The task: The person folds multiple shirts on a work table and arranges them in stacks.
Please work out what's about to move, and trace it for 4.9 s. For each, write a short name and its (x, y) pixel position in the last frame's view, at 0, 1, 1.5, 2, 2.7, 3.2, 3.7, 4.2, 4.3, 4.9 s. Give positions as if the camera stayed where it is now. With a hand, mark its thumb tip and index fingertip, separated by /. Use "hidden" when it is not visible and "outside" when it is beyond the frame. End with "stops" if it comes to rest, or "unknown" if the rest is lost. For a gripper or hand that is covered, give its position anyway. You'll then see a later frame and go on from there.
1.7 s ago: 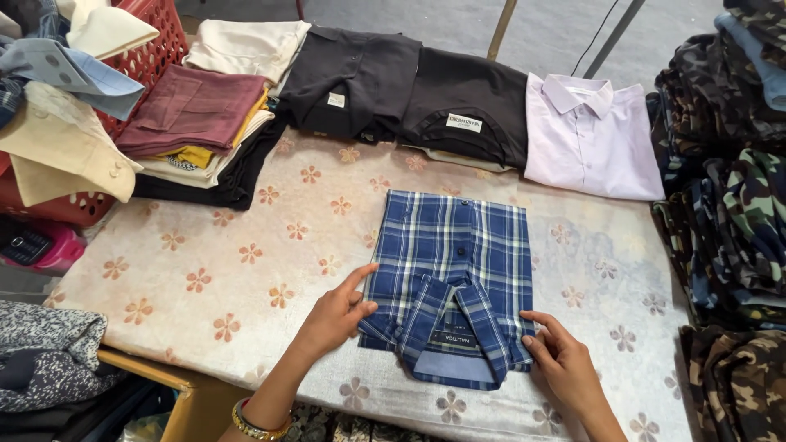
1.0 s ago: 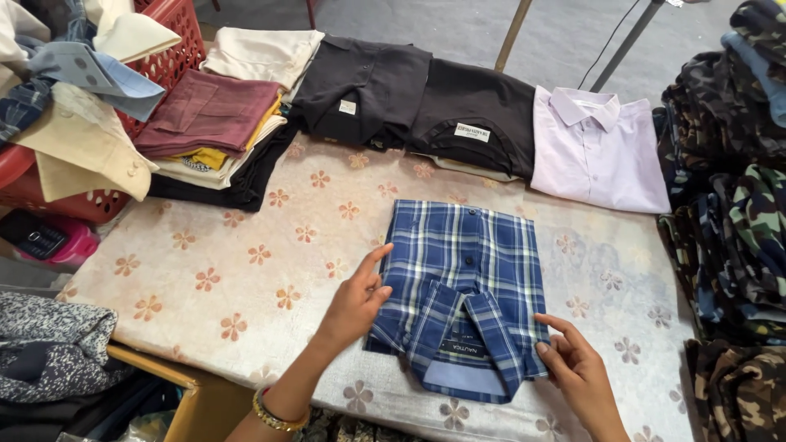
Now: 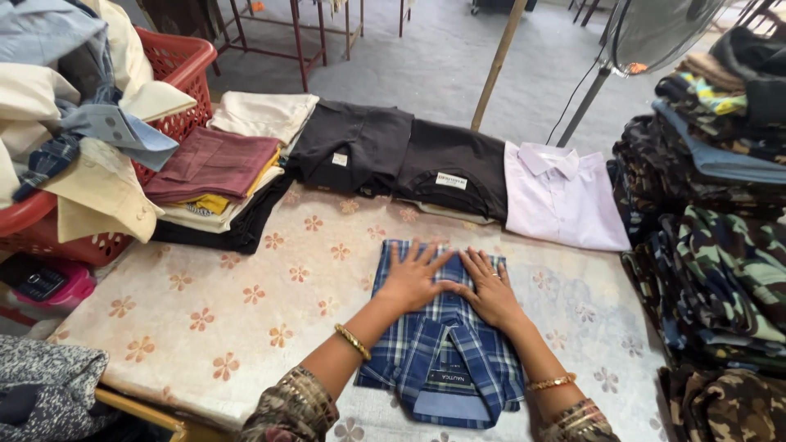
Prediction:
blue plaid shirt: (443, 325) (443, 325) (443, 325) (443, 325) (443, 325) (443, 325) (443, 325) (450, 313) (452, 314) (504, 311)
left hand: (455, 281)/(456, 247) (377, 330)/(384, 325) (432, 331)/(445, 296) (381, 347)/(386, 338) (420, 337)/(431, 299) (377, 416)/(399, 371) (493, 346)/(508, 342) (506, 388)/(535, 393) (503, 389)/(519, 391) (478, 223)/(473, 197)
right hand: (455, 286)/(461, 253) (513, 395)/(509, 344) (473, 347)/(478, 306) (512, 403)/(505, 355) (474, 335)/(471, 299) (505, 424)/(498, 382) outside (372, 406)/(355, 382) (370, 405)/(356, 381) (558, 366)/(542, 363)

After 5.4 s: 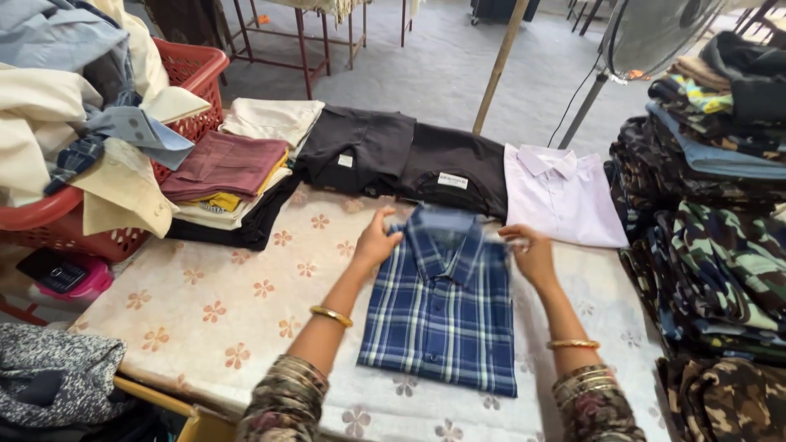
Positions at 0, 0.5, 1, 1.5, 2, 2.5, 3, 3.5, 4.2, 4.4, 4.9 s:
left hand: (403, 238)/(396, 213) (397, 235)/(393, 218) (393, 252)/(381, 225) (392, 281)/(382, 242) (389, 265)/(385, 237) (386, 272)/(383, 248) (389, 281)/(377, 248) (376, 310)/(372, 278) (432, 296)/(427, 255) (414, 341)/(417, 299) (448, 341)/(451, 298)
right hand: (520, 248)/(502, 234) (490, 264)/(500, 243) (495, 270)/(511, 251) (489, 291)/(510, 262) (499, 288)/(512, 259) (498, 293)/(512, 260) (492, 309)/(510, 270) (504, 368)/(503, 319) (463, 304)/(476, 266) (468, 348)/(475, 304) (431, 375)/(435, 319)

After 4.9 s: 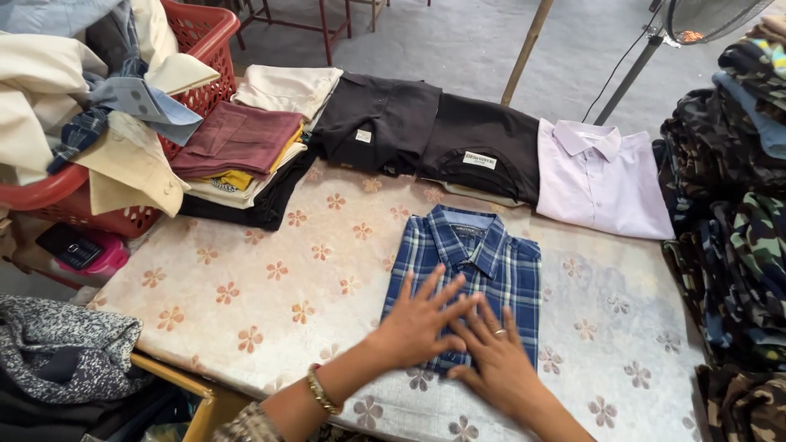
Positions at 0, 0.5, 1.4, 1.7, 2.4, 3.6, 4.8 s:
left hand: (466, 339)/(472, 293) (412, 356)/(431, 303) (456, 289)/(450, 242) (453, 320)/(453, 264) (414, 370)/(426, 323) (418, 220)/(414, 208) (391, 399)/(417, 357)
right hand: (446, 373)/(454, 315) (513, 402)/(507, 343) (472, 293)/(486, 251) (465, 337)/(473, 289) (491, 424)/(491, 369) (530, 253)/(541, 237) (529, 425)/(514, 394)

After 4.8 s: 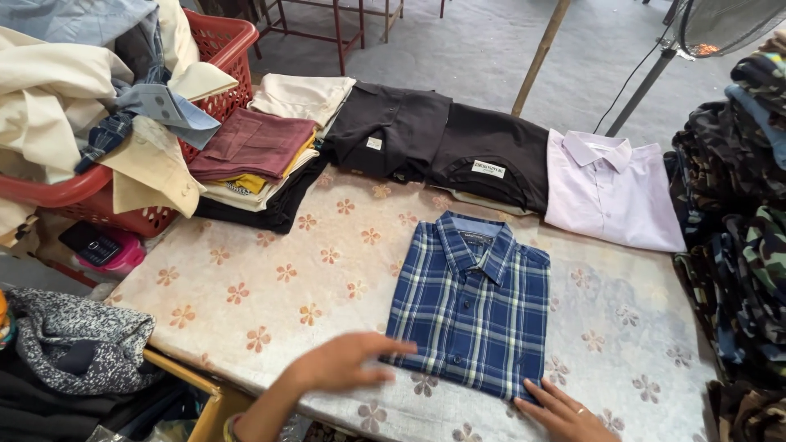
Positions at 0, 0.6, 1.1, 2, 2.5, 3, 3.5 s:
blue plaid shirt: (469, 307) (469, 307) (469, 305) (597, 210) (594, 175) stops
left hand: (398, 395)/(424, 355) (423, 266)/(417, 233) (416, 270)/(425, 245) (539, 192)/(555, 147) (553, 178)/(551, 150) (583, 230)/(594, 198) (577, 232)/(594, 205)
right hand: (535, 430)/(520, 398) (526, 317)/(536, 286) (527, 325)/(536, 292) (650, 228)/(663, 176) (653, 205)/(655, 178) (609, 197)/(618, 185) (619, 201)/(625, 194)

